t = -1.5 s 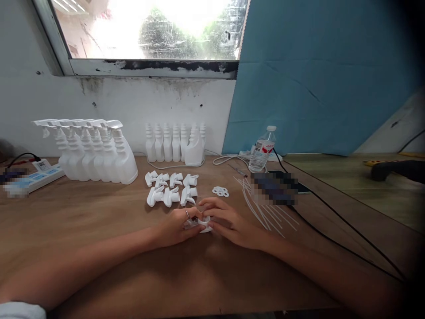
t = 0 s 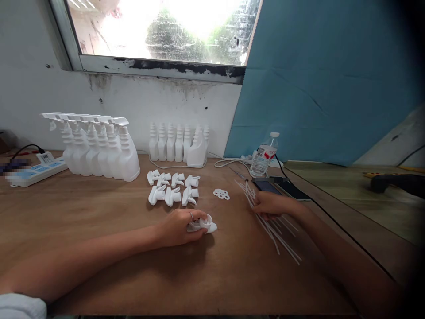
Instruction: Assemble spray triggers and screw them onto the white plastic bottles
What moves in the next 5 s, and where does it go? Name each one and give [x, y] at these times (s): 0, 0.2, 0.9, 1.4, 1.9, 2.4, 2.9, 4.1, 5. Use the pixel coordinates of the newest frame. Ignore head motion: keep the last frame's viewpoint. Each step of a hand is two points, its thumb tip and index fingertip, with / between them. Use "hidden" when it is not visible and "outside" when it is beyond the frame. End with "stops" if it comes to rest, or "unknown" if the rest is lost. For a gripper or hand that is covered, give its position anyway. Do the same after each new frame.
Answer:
thin plastic dip tube: hidden [273, 211] [240, 187] [275, 191] [272, 190] [254, 186] [247, 200] [239, 180] [238, 181]
right hand: [253, 213]/[264, 215] [252, 191]/[261, 196] [225, 207]/[222, 207] [221, 206]/[214, 212] [220, 207]/[214, 213] [207, 214]/[211, 221] [208, 216]/[210, 224] [206, 217]/[214, 225] [206, 217]/[213, 225]

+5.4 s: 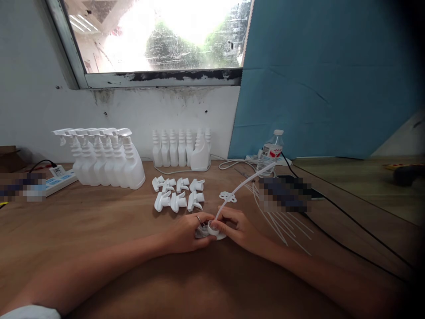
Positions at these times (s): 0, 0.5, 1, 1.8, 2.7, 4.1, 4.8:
white spray trigger head: [211, 231] [217, 228] [219, 228] [231, 185] [355, 86] [259, 140] [244, 152]
thin plastic dip tube: [244, 183] [239, 169] [234, 168] [219, 161] [258, 120] hidden hidden
white plastic bottle: [200, 155] [200, 155] [200, 155] [200, 155] [201, 153] [238, 202] [241, 206]
left hand: [213, 239]/[217, 223] [212, 238]/[213, 213] [213, 242]/[211, 221] [231, 192]/[225, 176] [198, 160]/[195, 152] [230, 213]/[227, 192] [208, 171]/[219, 161]
right hand: [213, 222]/[221, 230] [219, 210]/[225, 220] [221, 206]/[224, 216] [240, 189]/[228, 179] [330, 106]/[366, 82] [261, 154]/[254, 134] [248, 163]/[234, 145]

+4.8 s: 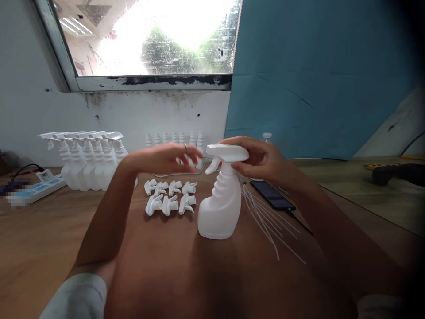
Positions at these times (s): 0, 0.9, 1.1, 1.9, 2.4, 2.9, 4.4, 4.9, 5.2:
white spray trigger head: [227, 155] [230, 155] [226, 155] [226, 157] [228, 158] [227, 158] [4, 146] [27, 147] [22, 147]
white plastic bottle: [220, 208] [222, 209] [219, 210] [222, 213] [221, 213] [220, 214] [40, 183] [47, 181] [49, 183]
left hand: [195, 174]/[206, 164] [224, 150]/[219, 154] [222, 151]/[216, 155] [218, 154]/[212, 157] [221, 154]/[210, 159] [221, 153]/[211, 158] [54, 192]/[19, 188] [68, 186]/[35, 188] unknown
right hand: [231, 166]/[218, 149] [229, 170]/[217, 169] [229, 171]/[217, 171] [233, 169]/[214, 170] [229, 173]/[217, 178] [214, 179]/[206, 178] [245, 185]/[239, 175] [246, 187]/[244, 187] [242, 195]/[240, 199]

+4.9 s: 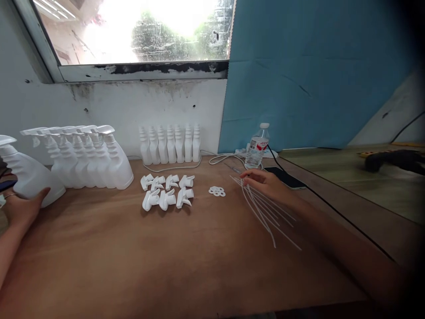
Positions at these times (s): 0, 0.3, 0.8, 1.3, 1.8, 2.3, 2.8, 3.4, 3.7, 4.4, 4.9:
white spray trigger head: [5, 144] outside stops
white spray trigger head: [147, 182] [147, 182] [147, 182] [146, 181] [145, 182] [141, 176] [196, 229] [196, 238] [193, 239] [194, 243] [198, 240]
small white ring gasket: hidden hidden hidden [226, 195] [228, 197] [228, 195] [215, 209] [199, 230] hidden hidden hidden
right hand: [244, 178]/[242, 178] [240, 187]/[238, 190] [228, 198]/[218, 191] [229, 199]/[221, 197] [229, 199]/[223, 199] [228, 196]/[225, 196] [218, 211]/[213, 210] [210, 239]/[197, 235] [210, 241]/[205, 240] [209, 244]/[203, 240] [208, 241]/[197, 231]

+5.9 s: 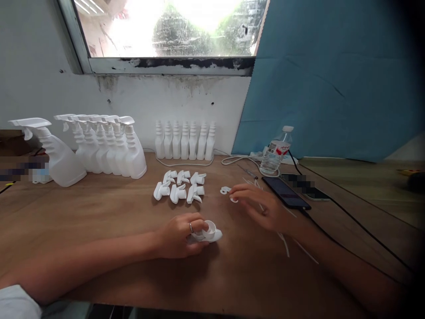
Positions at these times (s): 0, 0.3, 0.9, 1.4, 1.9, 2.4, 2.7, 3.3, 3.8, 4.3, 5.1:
white spray trigger head: [208, 233] [208, 234] [207, 236] [207, 238] [206, 239] [205, 238] [205, 239] [205, 238] [204, 238] [204, 237] [217, 221]
thin plastic dip tube: hidden hidden hidden [281, 219] [280, 221] [257, 166] [239, 173] [239, 178] [234, 182] [226, 175] [212, 177]
left hand: [205, 243]/[207, 233] [203, 240]/[209, 233] [203, 241]/[209, 237] [200, 241]/[212, 234] [201, 244]/[209, 229] [199, 246]/[207, 234] [199, 248]/[207, 234] [198, 250]/[206, 230] [200, 251]/[205, 231] [200, 252]/[203, 234] [219, 226]/[204, 205]
right hand: [245, 203]/[233, 200] [261, 187]/[252, 187] [270, 189]/[262, 191] [264, 202]/[275, 207] [266, 219]/[279, 220] [244, 192]/[242, 190] [221, 212]/[220, 212] [220, 222]/[216, 224] [208, 225]/[217, 231] [208, 228]/[218, 235] [224, 236]/[216, 209]

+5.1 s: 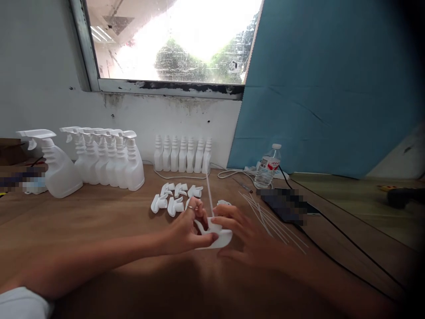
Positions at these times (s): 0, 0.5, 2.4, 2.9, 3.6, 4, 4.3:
white spray trigger head: [214, 235] [268, 191] [334, 154] [241, 165] stops
thin plastic dip tube: [209, 191] hidden [276, 177] hidden hidden hidden hidden
white plastic bottle: [207, 157] [207, 157] [242, 207] [230, 220] [227, 223] stops
left hand: [217, 240]/[202, 218] [218, 161]/[215, 153] [235, 226]/[250, 209] [234, 230]/[225, 195] [256, 148]/[248, 153] [247, 160]/[234, 163] [245, 160]/[232, 161]
right hand: [222, 251]/[213, 222] [267, 196]/[264, 184] [295, 171]/[283, 156] [237, 179]/[234, 174] [235, 177]/[227, 172] [242, 178]/[230, 183] [243, 180]/[231, 181]

